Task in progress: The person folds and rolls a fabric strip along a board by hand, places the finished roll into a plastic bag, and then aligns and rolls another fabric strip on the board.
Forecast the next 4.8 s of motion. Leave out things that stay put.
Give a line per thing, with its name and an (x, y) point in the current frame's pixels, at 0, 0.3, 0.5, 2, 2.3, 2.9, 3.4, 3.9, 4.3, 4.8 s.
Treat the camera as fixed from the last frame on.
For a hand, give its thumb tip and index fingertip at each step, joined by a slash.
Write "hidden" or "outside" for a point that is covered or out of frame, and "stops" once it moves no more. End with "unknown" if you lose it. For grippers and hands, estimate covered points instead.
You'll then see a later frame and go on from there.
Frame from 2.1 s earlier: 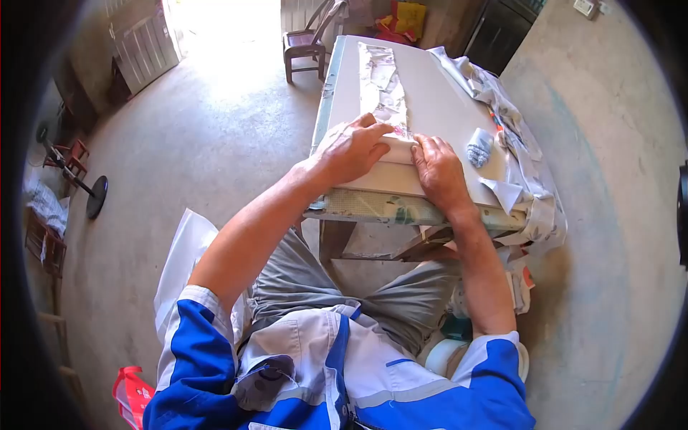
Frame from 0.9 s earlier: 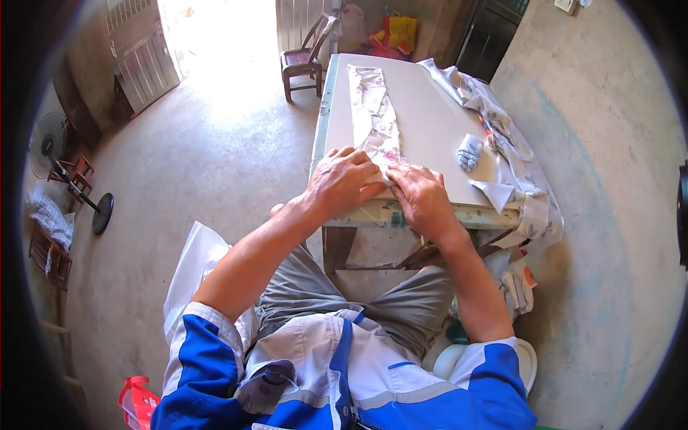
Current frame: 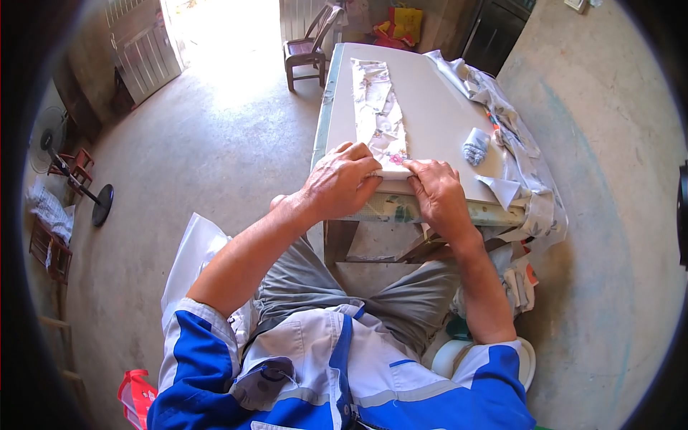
white floral fabric strip: (380, 118) (379, 117) (378, 115) (386, 115) (395, 117) (391, 111) (381, 111) (375, 110) (376, 111) (372, 131)
left hand: (376, 179)/(376, 169) (378, 167)/(376, 153) (378, 164)/(375, 149) (398, 174)/(402, 151) (408, 185)/(410, 153) (406, 197)/(407, 151) (408, 197)/(403, 148) (405, 196)/(402, 150) (405, 200)/(402, 157) (405, 203)/(397, 152)
right hand: (412, 179)/(409, 162) (410, 165)/(410, 150) (410, 161)/(411, 147) (415, 158)/(423, 148) (438, 165)/(438, 152) (424, 173)/(415, 157) (423, 174)/(414, 155) (416, 177)/(410, 160) (414, 169)/(408, 153) (366, 120)/(362, 105)

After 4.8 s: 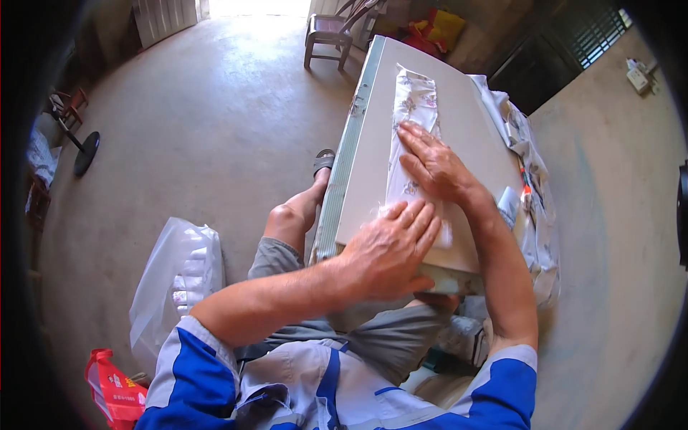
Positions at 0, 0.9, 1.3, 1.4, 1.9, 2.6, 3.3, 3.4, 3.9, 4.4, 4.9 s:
white floral fabric strip: (410, 175) (414, 152) (412, 143) (413, 148) (418, 152) (424, 147) (439, 176) (438, 176) (435, 171) (433, 161) (434, 154)
left hand: (426, 276)/(435, 217) (427, 279)/(434, 217) (427, 281)/(436, 220) (428, 280)/(436, 220) (425, 268)/(433, 219) (427, 278)/(436, 222) (426, 263)/(438, 231) (420, 253)/(427, 232) (413, 232)/(419, 215) (419, 210)/(417, 190) (419, 207)/(418, 191)
right hand: (403, 155)/(401, 132) (403, 87)/(407, 66) (397, 162)/(389, 132) (397, 138)/(391, 112) (419, 67)/(427, 55) (435, 205)/(437, 182) (444, 256)/(450, 236) (445, 254)/(449, 235) (449, 242)/(453, 225) (452, 219)/(455, 205) (446, 207)/(449, 194)

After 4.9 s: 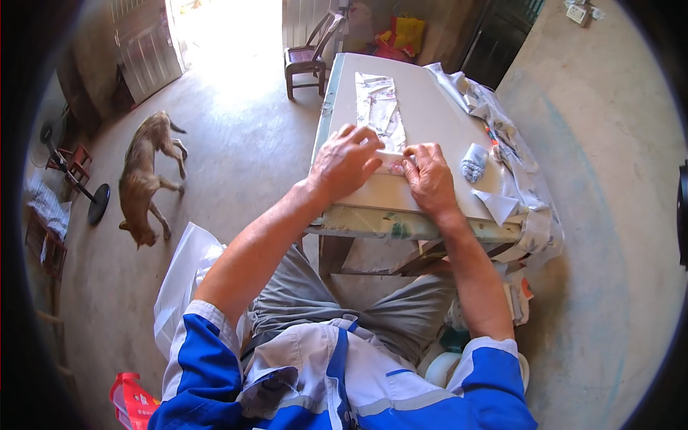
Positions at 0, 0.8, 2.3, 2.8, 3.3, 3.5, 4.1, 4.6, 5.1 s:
white floral fabric strip: (382, 120) (382, 149) (379, 139) (380, 134) (379, 140) (380, 147) (380, 151) (380, 147) (381, 142)
left hand: (380, 162)/(378, 152) (373, 216)/(377, 197) (377, 179)/(372, 163) (387, 197)/(393, 169) (387, 206)/(392, 177) (384, 219)/(393, 190) (376, 208)/(383, 194) (376, 185)/(382, 170) (376, 177)/(377, 155)
right hand: (406, 161)/(407, 150) (404, 218)/(407, 191) (408, 180)/(415, 162) (407, 179)/(409, 161) (404, 193)/(404, 175) (402, 216)/(403, 189) (408, 213)/(409, 192) (410, 191)/(412, 171) (409, 183)/(416, 164)

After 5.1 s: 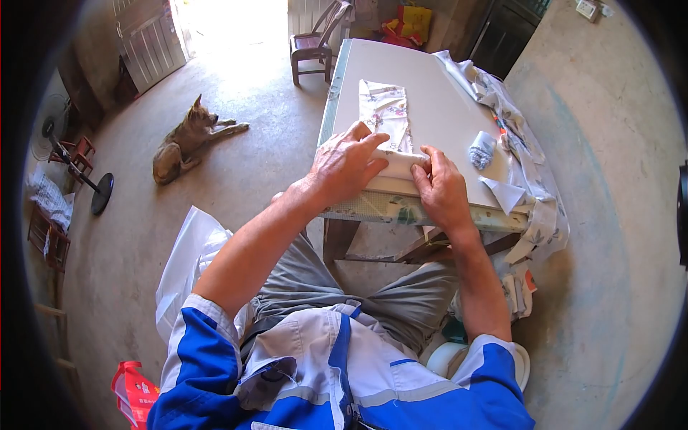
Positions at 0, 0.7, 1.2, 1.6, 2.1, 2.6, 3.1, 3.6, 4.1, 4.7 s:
white floral fabric strip: (388, 126) (380, 123) (374, 120) (372, 121) (371, 125) (381, 136) (382, 133) (383, 129) (386, 126) (384, 123)
left hand: (383, 161)/(384, 139) (368, 173)/(374, 160) (380, 182)/(379, 151) (384, 186)/(390, 151) (386, 193)/(389, 162) (382, 192)/(389, 173) (378, 177)/(384, 162) (376, 159)/(381, 135) (378, 153)/(382, 132) (376, 158)/(380, 149)
right hand: (416, 168)/(424, 149) (409, 179)/(405, 157) (388, 186)/(388, 156) (397, 191)/(401, 157) (400, 191)/(399, 162) (408, 197)/(408, 174) (412, 184)/(413, 165) (411, 161)/(412, 147) (410, 154)/(421, 139) (390, 183)/(397, 152)

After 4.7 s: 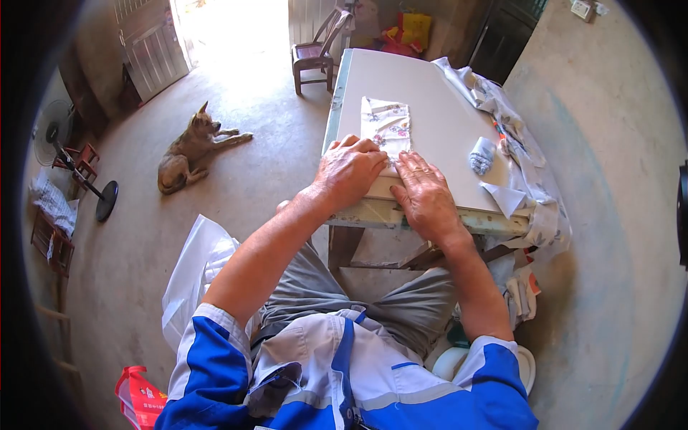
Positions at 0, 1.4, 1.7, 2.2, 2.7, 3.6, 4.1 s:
white floral fabric strip: (387, 132) (387, 146) (386, 145) (382, 145) (378, 138) (380, 142) (383, 143)
left hand: (379, 166)/(383, 157) (380, 177)/(378, 164) (379, 170)/(372, 148) (370, 176)/(353, 135) (414, 204)/(395, 158) (417, 196)/(408, 167) (407, 180)/(406, 171)
right hand: (393, 190)/(399, 160) (413, 184)/(412, 166) (413, 170)/(412, 153) (408, 162)/(407, 146) (405, 163)/(402, 148) (394, 126)/(400, 117) (397, 125)/(401, 124)

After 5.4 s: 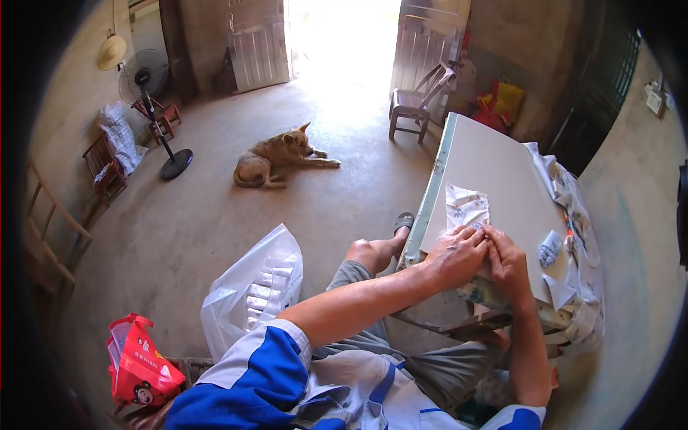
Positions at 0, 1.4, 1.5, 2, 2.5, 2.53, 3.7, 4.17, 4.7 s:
white floral fabric strip: (467, 214) (466, 229) (466, 227) (464, 223) (462, 222) (463, 222) (487, 237) (488, 234) (486, 232)
left hand: (479, 258)/(484, 241) (463, 265)/(469, 250) (463, 261)/(469, 247) (461, 240)/(461, 227) (455, 233)/(452, 210) (456, 232)/(455, 210) (472, 257)/(476, 244) (475, 245)/(477, 236) (479, 231)/(477, 217)
right hand: (490, 243)/(486, 229) (487, 266)/(489, 248) (487, 262)/(490, 246) (488, 241)/(486, 229) (483, 230)/(483, 217) (482, 230)/(482, 218) (489, 267)/(499, 248) (497, 258)/(502, 242) (499, 239)/(504, 226)

